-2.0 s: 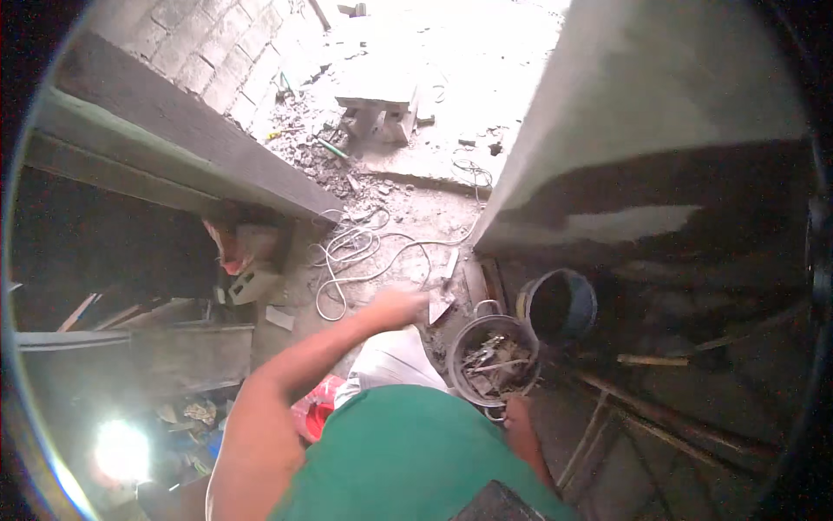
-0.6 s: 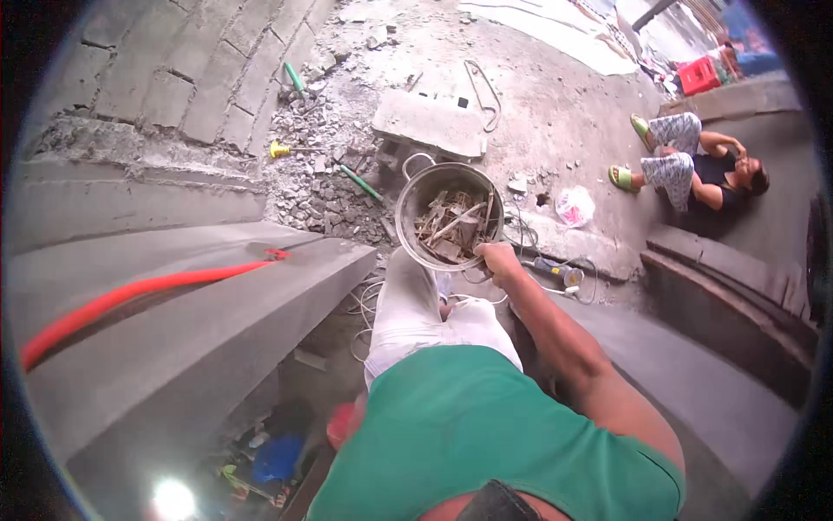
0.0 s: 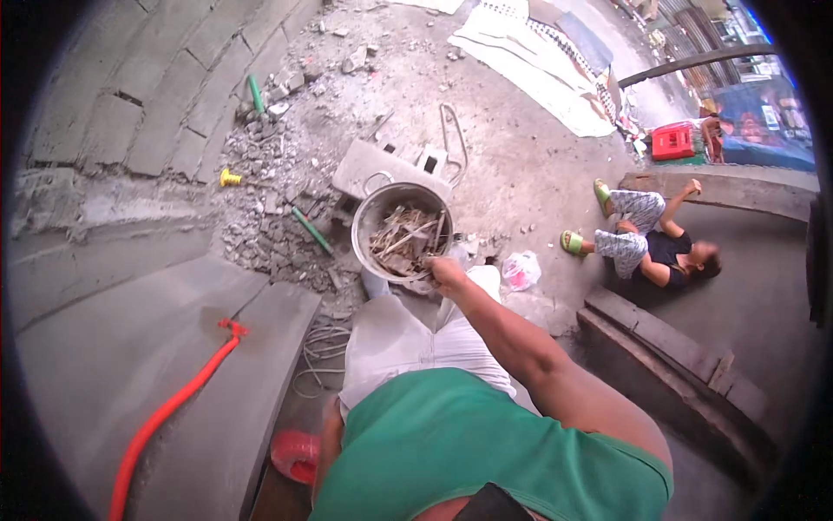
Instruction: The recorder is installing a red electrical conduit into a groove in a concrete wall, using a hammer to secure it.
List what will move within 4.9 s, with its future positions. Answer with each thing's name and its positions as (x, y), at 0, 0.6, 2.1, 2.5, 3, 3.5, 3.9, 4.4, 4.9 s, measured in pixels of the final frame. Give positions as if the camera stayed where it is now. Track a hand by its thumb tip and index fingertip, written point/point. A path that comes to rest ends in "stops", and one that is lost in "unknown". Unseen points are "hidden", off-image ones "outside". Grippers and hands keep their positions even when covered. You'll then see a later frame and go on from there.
metal pot of scrap hardware: (402, 232) (392, 194) (402, 188) stops
left hand: (343, 393)/(342, 392) (398, 375)/(387, 375) (397, 201)/(381, 198) (412, 214)/(406, 222) (391, 208)/(389, 209) (389, 207)/(390, 210) (391, 208)/(391, 209) (391, 211)/(388, 213) (378, 206)/(375, 208)
right hand: (424, 258)/(422, 262) (425, 207)/(431, 210) (503, 241)/(507, 228) stops

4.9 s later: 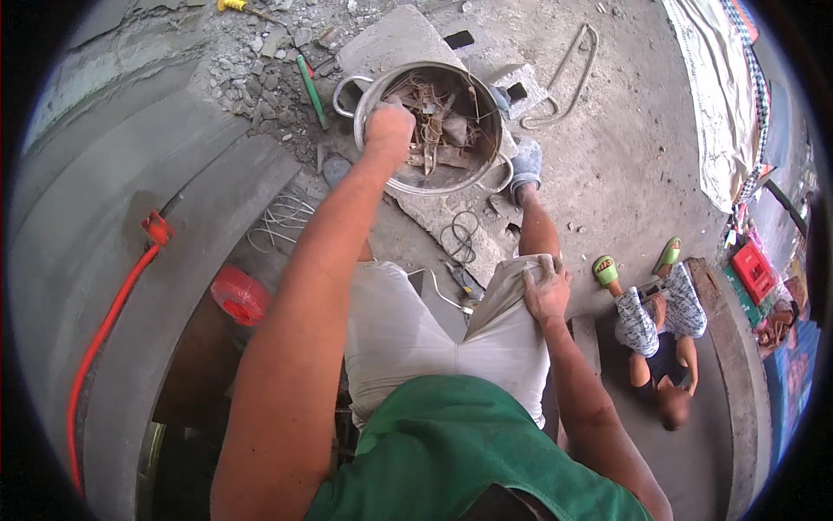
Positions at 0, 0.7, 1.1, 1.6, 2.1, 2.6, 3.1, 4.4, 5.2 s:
left hand: (396, 116)/(391, 115) (372, 152)/(376, 147) (318, 160)/(325, 156) (316, 212)/(318, 205) (318, 237)/(320, 236) (314, 242)/(317, 240) (385, 315)/(383, 312) (356, 305)/(350, 300) (370, 333)/(353, 320)
right hand: (528, 271)/(543, 256) (525, 266)/(540, 250) (521, 254)/(535, 238) (511, 255)/(529, 239) (517, 252)/(537, 238) (547, 230)/(556, 221) (636, 194)/(638, 187) (604, 205)/(606, 190) (660, 152)/(656, 146)

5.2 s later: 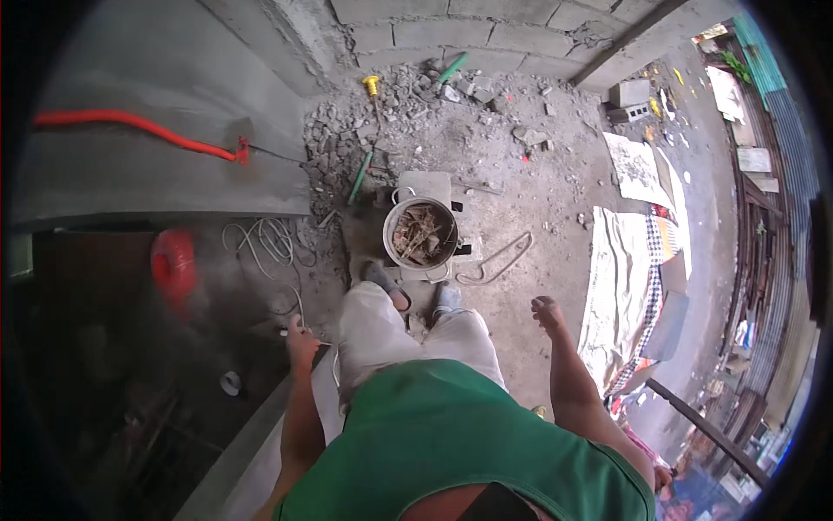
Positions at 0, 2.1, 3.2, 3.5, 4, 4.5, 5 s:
green-handled claw hammer: (448, 72) (462, 111) (516, 141) (508, 143) (467, 140) (276, 85) (114, 115)
red corrugated conduit length: (134, 121) (134, 121) (99, 133) (94, 140) (100, 140) (91, 137) (80, 132)
right hand: (533, 297)/(533, 298) (465, 114)/(466, 112) (518, 158)/(530, 160) (510, 158)/(522, 159) (457, 145)/(466, 147) (265, 92)/(269, 95) (86, 105)/(98, 117)

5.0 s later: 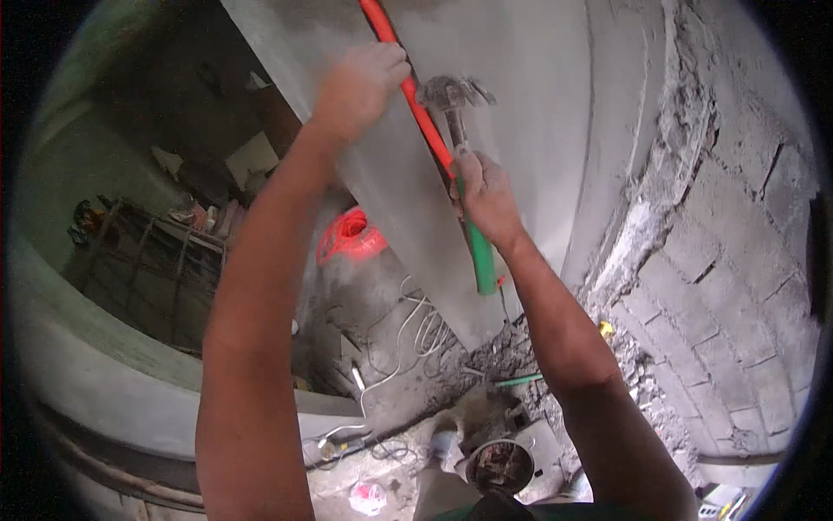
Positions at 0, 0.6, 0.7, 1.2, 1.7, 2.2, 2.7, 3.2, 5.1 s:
green-handled claw hammer: (467, 180) (462, 177) (464, 175) (471, 160) (466, 142) (456, 132) (461, 172) (598, 444) (471, 206)
red corrugated conduit length: (429, 130) (427, 132) (428, 135) (437, 134) (450, 115) (448, 118) (481, 246) (360, 156) (434, 134)
left hand: (392, 79)/(403, 61) (401, 56)/(411, 38) (395, 44)/(403, 26) (394, 74)/(400, 61) (392, 73)/(416, 43) (396, 66)/(407, 39) (410, 59)/(396, 62) (322, 52)/(322, 32) (400, 75)/(403, 67)
right hand: (463, 151)/(458, 169) (452, 140)/(454, 163) (455, 135)/(456, 159) (439, 148)/(458, 145) (439, 130)/(456, 129) (436, 114)/(450, 110) (447, 134)/(453, 138) (589, 435)/(593, 439) (456, 179)/(460, 168)

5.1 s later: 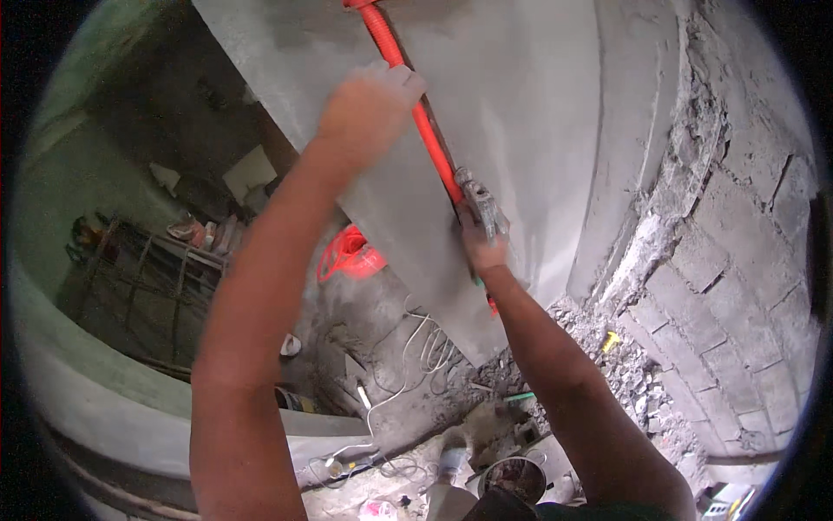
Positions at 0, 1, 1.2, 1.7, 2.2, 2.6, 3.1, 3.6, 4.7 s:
green-handled claw hammer: (482, 232) (480, 159) (469, 160) (460, 166) (456, 162) (451, 155) (449, 154) (518, 177) (488, 169)
red corrugated conduit length: (436, 150) (442, 160) (443, 168) (437, 151) (414, 106) (411, 104) (412, 104) (445, 161) (439, 150)
left hand: (405, 95)/(409, 85) (403, 99)/(410, 82) (404, 97)/(408, 78) (378, 60)/(379, 53) (391, 33)/(395, 31) (404, 63)/(400, 53) (406, 78)/(412, 68) stops
right hand: (464, 203)/(468, 191) (436, 115)/(463, 75) (426, 125)/(451, 101) (426, 121)/(448, 111) (432, 131)/(454, 117) (426, 128)/(452, 119) (430, 136)/(453, 124) (481, 107)/(492, 91) (481, 138)/(464, 156)

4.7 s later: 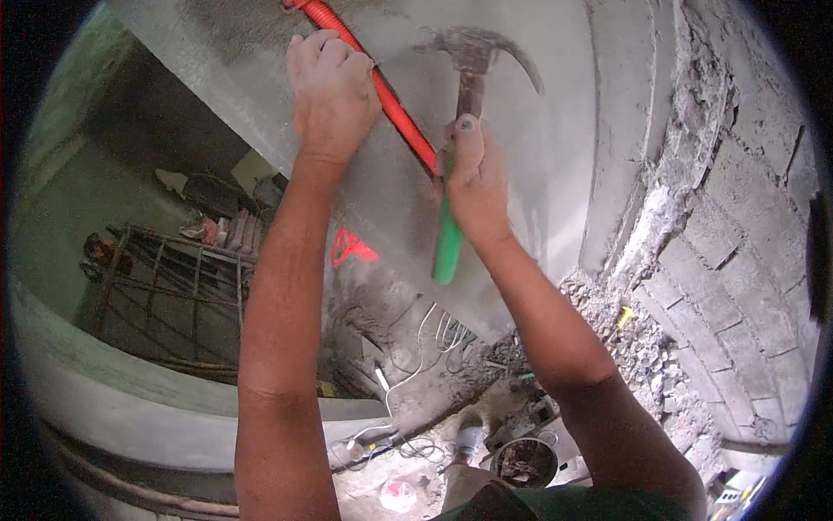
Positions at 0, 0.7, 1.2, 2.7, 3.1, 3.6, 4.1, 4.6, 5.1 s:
green-handled claw hammer: (462, 150) (447, 152) (459, 145) (619, 519) (604, 520) outside stops
red corrugated conduit length: (411, 134) (409, 140) (413, 141) (563, 262) (590, 287) (596, 304) (589, 329) stops
left hand: (367, 63)/(367, 59) (367, 65)/(366, 58) (367, 63)/(367, 58) (468, 265)/(478, 242) (472, 277)/(485, 257) (476, 277)/(482, 257) (479, 283)/(484, 262) (510, 447)/(510, 446) (516, 450)/(513, 448)
right hand: (450, 118)/(437, 138) (438, 116)/(433, 141) (441, 116)/(438, 133) (631, 499)/(622, 508) (610, 506)/(606, 513) (602, 520)/outside outside (600, 518)/outside outside

